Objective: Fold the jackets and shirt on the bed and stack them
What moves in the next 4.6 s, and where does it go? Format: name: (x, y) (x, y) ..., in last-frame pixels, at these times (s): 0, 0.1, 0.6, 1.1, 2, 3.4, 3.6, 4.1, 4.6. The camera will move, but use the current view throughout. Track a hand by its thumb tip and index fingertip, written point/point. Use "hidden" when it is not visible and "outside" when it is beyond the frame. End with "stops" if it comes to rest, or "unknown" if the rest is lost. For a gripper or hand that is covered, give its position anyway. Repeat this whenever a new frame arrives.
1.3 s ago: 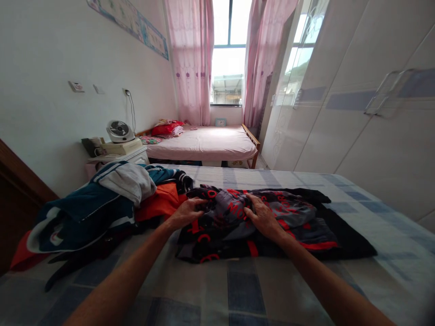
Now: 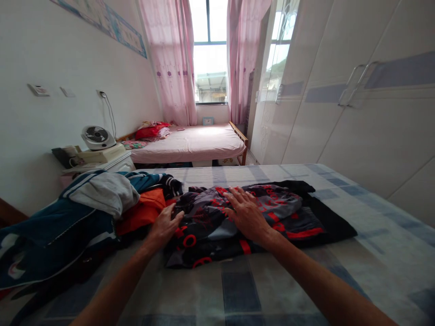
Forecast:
black camouflage jacket with red lettering: (255, 225) (255, 225) (243, 221) (287, 206) (285, 214) (268, 238) (266, 238) (266, 233) (264, 232)
left hand: (183, 211)/(181, 205) (183, 215)/(178, 210) (184, 222)/(186, 221) (263, 161)/(269, 163) (259, 182)/(253, 183) (239, 192)/(239, 196) (237, 193)/(239, 195) (238, 189)/(236, 191) (231, 191)/(228, 195)
right hand: (225, 209)/(222, 195) (226, 208)/(223, 192) (239, 212)/(237, 195) (267, 239)/(263, 217) (327, 215)/(322, 216) (259, 179)/(263, 189) (261, 180)/(262, 186) (265, 183)/(257, 179) (263, 185)/(259, 184)

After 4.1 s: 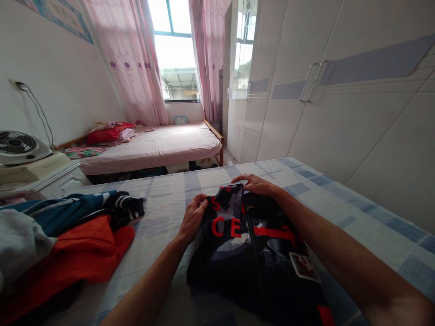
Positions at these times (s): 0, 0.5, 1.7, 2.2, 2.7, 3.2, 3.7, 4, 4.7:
black camouflage jacket with red lettering: (248, 249) (246, 247) (251, 256) (253, 260) (253, 255) (253, 256) (252, 258) (249, 259) (252, 256)
left hand: (211, 200)/(211, 201) (204, 204)/(202, 208) (208, 256)/(197, 230) (246, 238)/(251, 233) unknown
right hand: (243, 187)/(233, 184) (241, 189)/(236, 188) (274, 193)/(273, 193) (269, 210)/(264, 202) (269, 209)/(265, 200) (269, 209)/(265, 201) (264, 213)/(261, 195) (260, 216)/(255, 200) (300, 226)/(294, 214)

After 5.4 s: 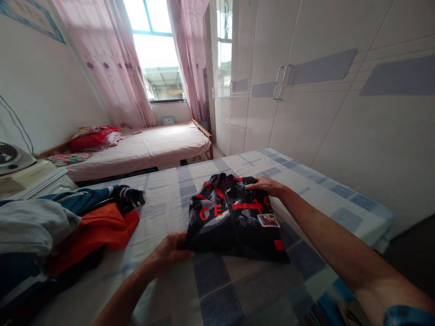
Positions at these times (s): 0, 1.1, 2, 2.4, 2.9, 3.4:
black camouflage jacket with red lettering: (233, 217) (236, 223) (236, 231) stops
left hand: (197, 255)/(197, 249) (189, 244)/(187, 241) (214, 195)/(218, 189) (216, 189)/(217, 181) (215, 192)/(217, 183) (223, 192)/(217, 184)
right hand: (245, 189)/(245, 187) (257, 188)/(256, 187) (238, 184)/(228, 176) (226, 183)/(226, 185) (219, 188)/(224, 189) (228, 188)/(230, 190)

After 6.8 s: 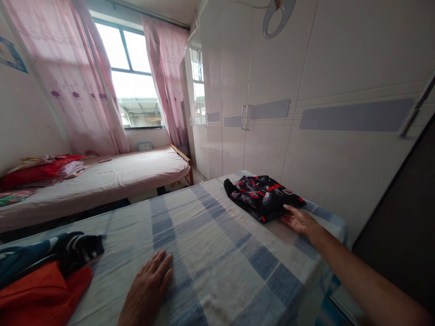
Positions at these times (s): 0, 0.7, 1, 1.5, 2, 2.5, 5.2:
black camouflage jacket with red lettering: hidden (266, 194) (265, 195) (266, 194) (264, 196) (267, 196) (261, 203)
teal varsity jacket with gray sleeves: (27, 258) (27, 258) hidden hidden hidden hidden (182, 266)
left hand: (169, 269)/(172, 256) (223, 200)/(227, 197) (234, 190)/(237, 190) (242, 185)/(243, 184) (250, 185)/(249, 185) (240, 192)/(240, 186) outside

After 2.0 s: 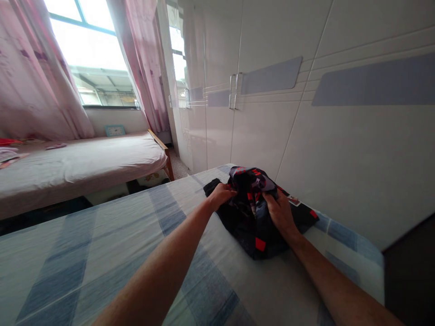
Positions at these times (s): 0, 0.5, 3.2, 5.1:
teal varsity jacket with gray sleeves: hidden hidden (127, 321) outside
left hand: (238, 188)/(236, 188) (222, 201)/(223, 190) unknown
right hand: (265, 191)/(264, 195) (237, 212)/(231, 203) outside/(228, 317) outside

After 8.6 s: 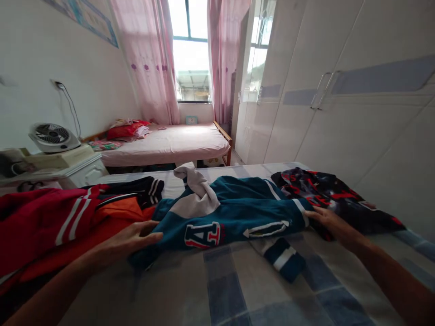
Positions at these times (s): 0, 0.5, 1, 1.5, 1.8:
teal varsity jacket with gray sleeves: (228, 217) (221, 227) (220, 235) (218, 240) (221, 236)
right hand: (301, 211)/(297, 212) (303, 208)/(297, 207) (294, 204)/(292, 201) (251, 193)/(258, 196) (244, 191)/(247, 197)

